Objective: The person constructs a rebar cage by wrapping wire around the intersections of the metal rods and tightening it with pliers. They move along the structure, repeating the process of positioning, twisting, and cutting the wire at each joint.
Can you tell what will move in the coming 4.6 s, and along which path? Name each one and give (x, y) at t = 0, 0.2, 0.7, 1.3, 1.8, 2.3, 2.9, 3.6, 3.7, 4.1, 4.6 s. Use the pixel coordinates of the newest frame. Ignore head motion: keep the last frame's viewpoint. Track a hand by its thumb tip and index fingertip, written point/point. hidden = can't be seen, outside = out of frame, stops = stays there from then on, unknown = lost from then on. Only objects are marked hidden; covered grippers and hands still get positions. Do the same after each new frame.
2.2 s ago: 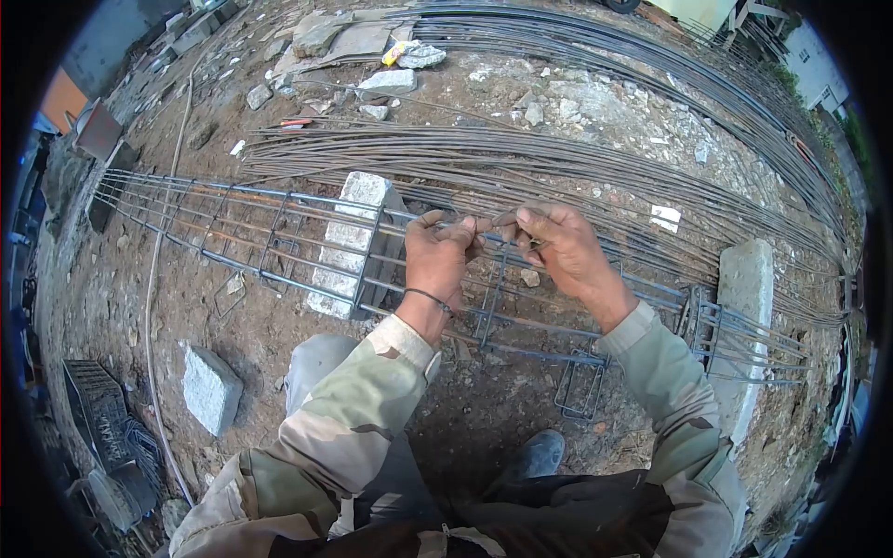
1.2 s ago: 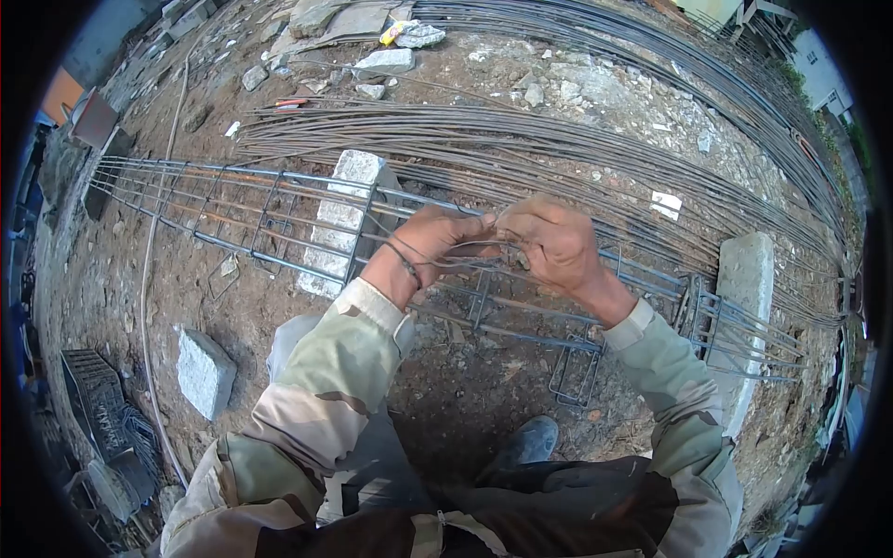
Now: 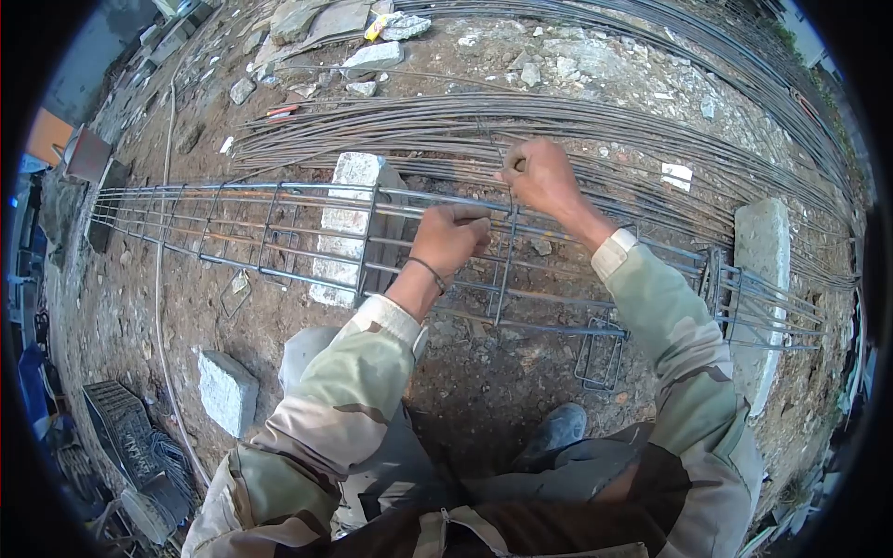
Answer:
thin tie wire: (502, 188) (506, 187) (523, 207) (500, 197) (505, 201) (511, 205) (509, 204) (501, 198) (501, 197) (504, 205) (496, 202)
left hand: (471, 213)/(472, 208) (504, 225)/(499, 200) (513, 215)/(518, 208) (507, 212)/(501, 202) (512, 205)/(505, 201) (512, 204)/(503, 205) (512, 206)/(503, 203) (514, 210)/(512, 203) (512, 213)/(514, 199) (510, 212)/(507, 203) (517, 215)/(513, 202)
right hand: (498, 178)/(509, 177) (514, 185)/(519, 186) (533, 198)/(533, 197) (516, 199)/(520, 198) (531, 199)/(530, 198) (539, 224)/(535, 209) (535, 222)/(526, 206) (533, 219)/(538, 211) (533, 221)/(534, 210) (521, 220)/(521, 220) (525, 203)/(521, 193)

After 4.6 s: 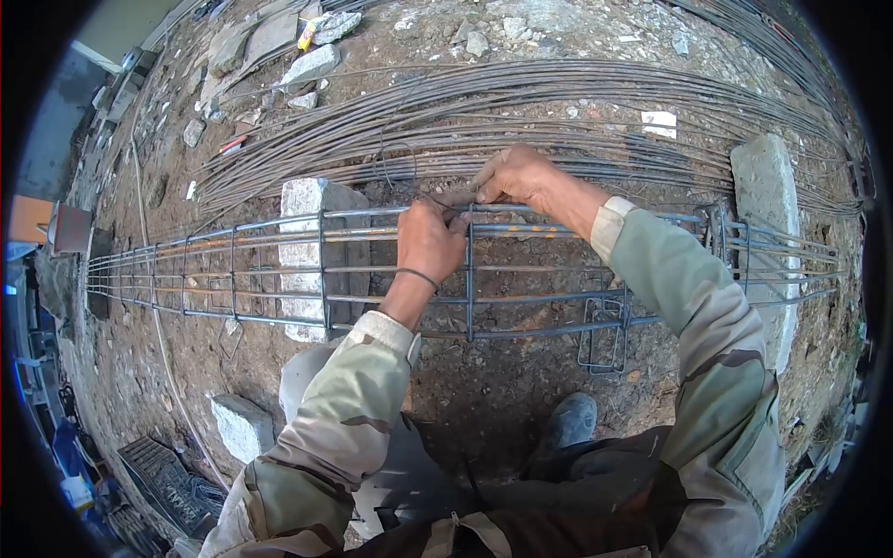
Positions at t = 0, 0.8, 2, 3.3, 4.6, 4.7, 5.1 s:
long-handled metal pliers: (716, 236) (716, 236) hidden (743, 222) (480, 137) (483, 143) (496, 151)
thin tie wire: (446, 204) (457, 176) (406, 183) hidden hidden hidden hidden
left hand: (470, 216)/(464, 201) (455, 177)/(454, 179) (394, 184)/(395, 166) (610, 462)/(615, 439) (464, 281)/(490, 280) stops
right hand: (481, 197)/(475, 185) (479, 196)/(476, 189) (489, 154)/(483, 109) (750, 260)/(747, 244) (498, 101)/(488, 118) (501, 106)/(496, 117) (537, 131)/(538, 122)

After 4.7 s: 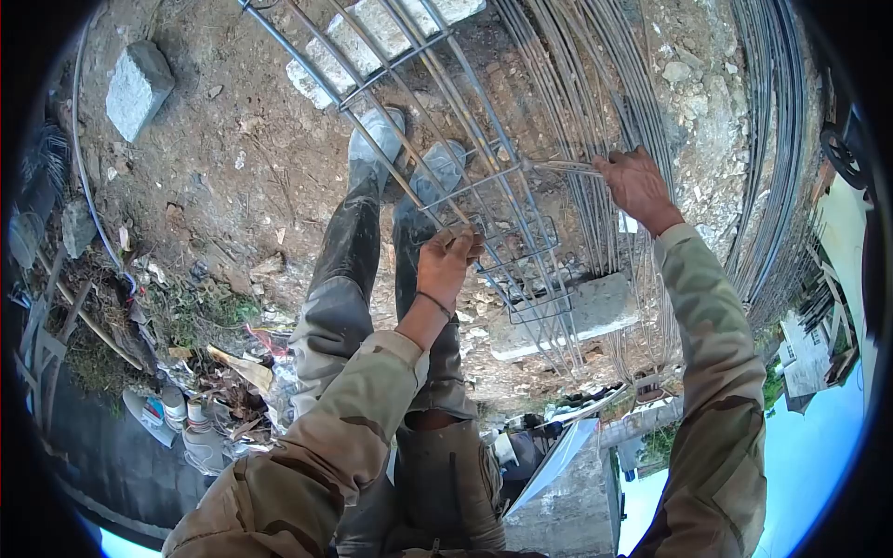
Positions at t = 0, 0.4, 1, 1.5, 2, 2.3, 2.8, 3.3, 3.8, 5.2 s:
long-handled metal pliers: (572, 169) (568, 175) (567, 197) (573, 188) (574, 175) (563, 195) (568, 196) (579, 167) (575, 172) (536, 270)
left hand: (469, 229)/(475, 229) (467, 230)/(473, 229) (473, 228)/(479, 227) (464, 233)/(472, 232) (464, 228)/(474, 228) (466, 224)/(476, 223) (473, 222)/(482, 224) (470, 225)/(477, 226) (470, 221)/(480, 221) (497, 224)/(512, 217)
right hand: (606, 173)/(598, 160) (589, 201)/(599, 192) (575, 220)/(585, 203) (595, 190)/(611, 200) (604, 187)/(619, 187) (587, 211)/(597, 230) (593, 215)/(599, 201) (612, 178)/(619, 156) (613, 192)/(621, 168) (519, 291)/(499, 293)

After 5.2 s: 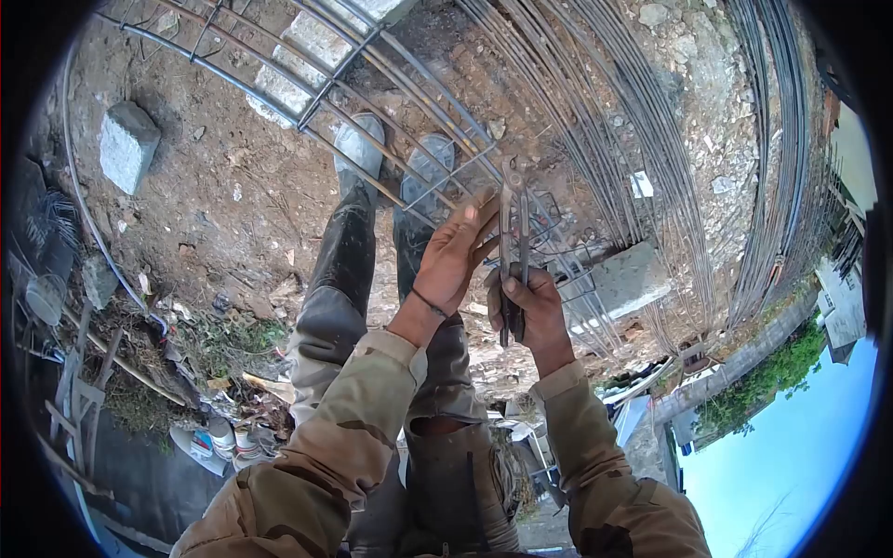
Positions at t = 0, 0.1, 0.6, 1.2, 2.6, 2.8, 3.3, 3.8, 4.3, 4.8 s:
long-handled metal pliers: (513, 248) (518, 271) (584, 329) (620, 309) (620, 309) (620, 309) (620, 309) (620, 309) (620, 309) (584, 286)
thin tie wire: hidden hidden (485, 231) (509, 295) (512, 286) (543, 261) (556, 245) (556, 238) (542, 251) (534, 231)
left hand: (471, 206)/(492, 196) (485, 220)/(513, 219) (486, 237)/(488, 226) (514, 269)/(519, 267) (511, 249)/(510, 243) (526, 242)/(520, 232) (533, 249)/(536, 232) (537, 241)/(538, 230) (547, 232)/(545, 223) (539, 228)/(537, 219)
right hand: (510, 275)/(490, 281) (506, 303)/(481, 309) (516, 336)/(514, 331) (547, 294)/(528, 285) (521, 305)/(535, 295) (563, 275)/(566, 271) (592, 243)/(584, 241) (580, 238)/(578, 235) (550, 265)/(561, 255) (537, 285)/(549, 286)

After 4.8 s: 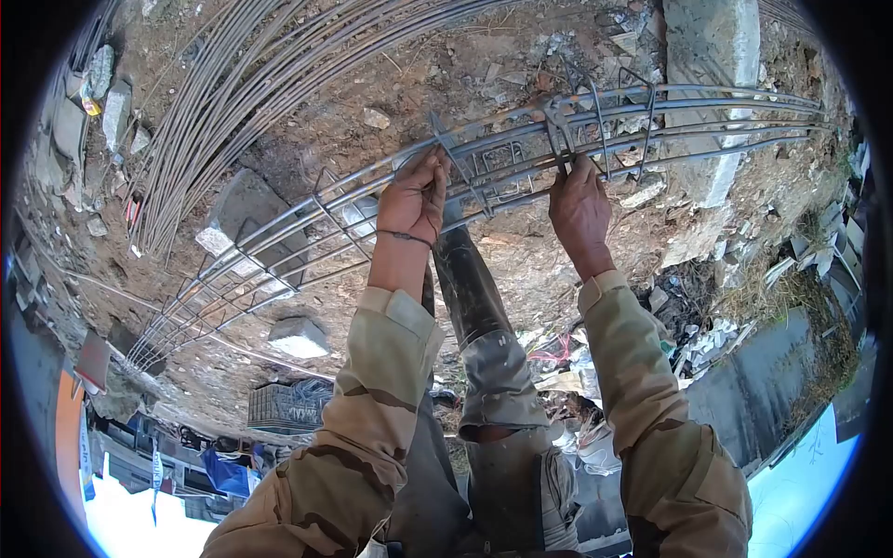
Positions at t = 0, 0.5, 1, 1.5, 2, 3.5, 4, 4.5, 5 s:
long-handled metal pliers: (560, 139) (435, 259) (461, 217) (450, 215) (453, 210) (451, 235) (444, 282) (473, 248) (545, 192)
thin tie wire: (444, 165) (422, 171) (430, 175) (440, 170) (443, 166) (448, 184) (445, 197) (462, 181) (480, 207)
left hand: (433, 164)/(438, 147) (407, 163)/(405, 151) (414, 165)/(413, 154) (424, 161)/(422, 151) (426, 161)/(424, 150) (433, 165)/(433, 151) (434, 161)/(432, 149) (448, 160)/(440, 144) (450, 151)/(439, 145)
right hand: (560, 177)/(578, 159) (416, 290)/(412, 288) (447, 241)/(445, 250) (443, 240)/(437, 254) (450, 229)/(444, 242) (460, 252)/(455, 255) (452, 313)/(447, 320) (495, 291)/(489, 280) (544, 223)/(562, 188)

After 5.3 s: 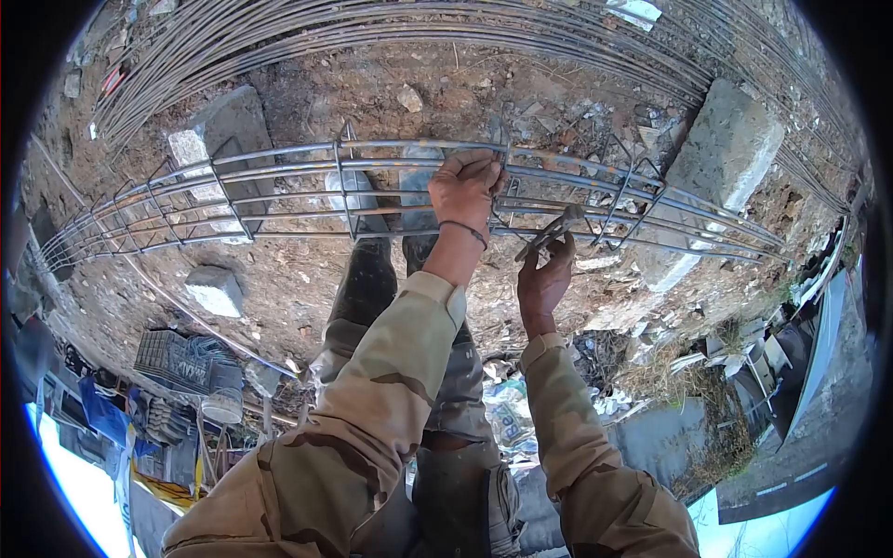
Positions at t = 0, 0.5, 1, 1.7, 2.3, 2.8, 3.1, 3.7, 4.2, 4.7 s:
long-handled metal pliers: (548, 234) (528, 234) (546, 238) (637, 211) stops
thin tie wire: (502, 216) (503, 209) (497, 209) (515, 230) (507, 182) (513, 155) (515, 154) (511, 153) (485, 151) (485, 149)
left hand: (497, 163)/(488, 153) (497, 166)/(491, 156) (494, 165)/(489, 152) (495, 168)/(488, 154) (496, 164)/(490, 152) (508, 125)/(492, 146) (505, 127)/(497, 138) (497, 125)/(498, 132) stops
right hand: (534, 247)/(564, 230) (524, 241)/(553, 225) (564, 238)/(576, 230) (546, 139)/(548, 130) (529, 146)/(521, 144) (535, 142)/(527, 138) (541, 144)/(536, 138) (540, 151)/(538, 145) (627, 282)/(622, 271) (626, 261)/(627, 255)

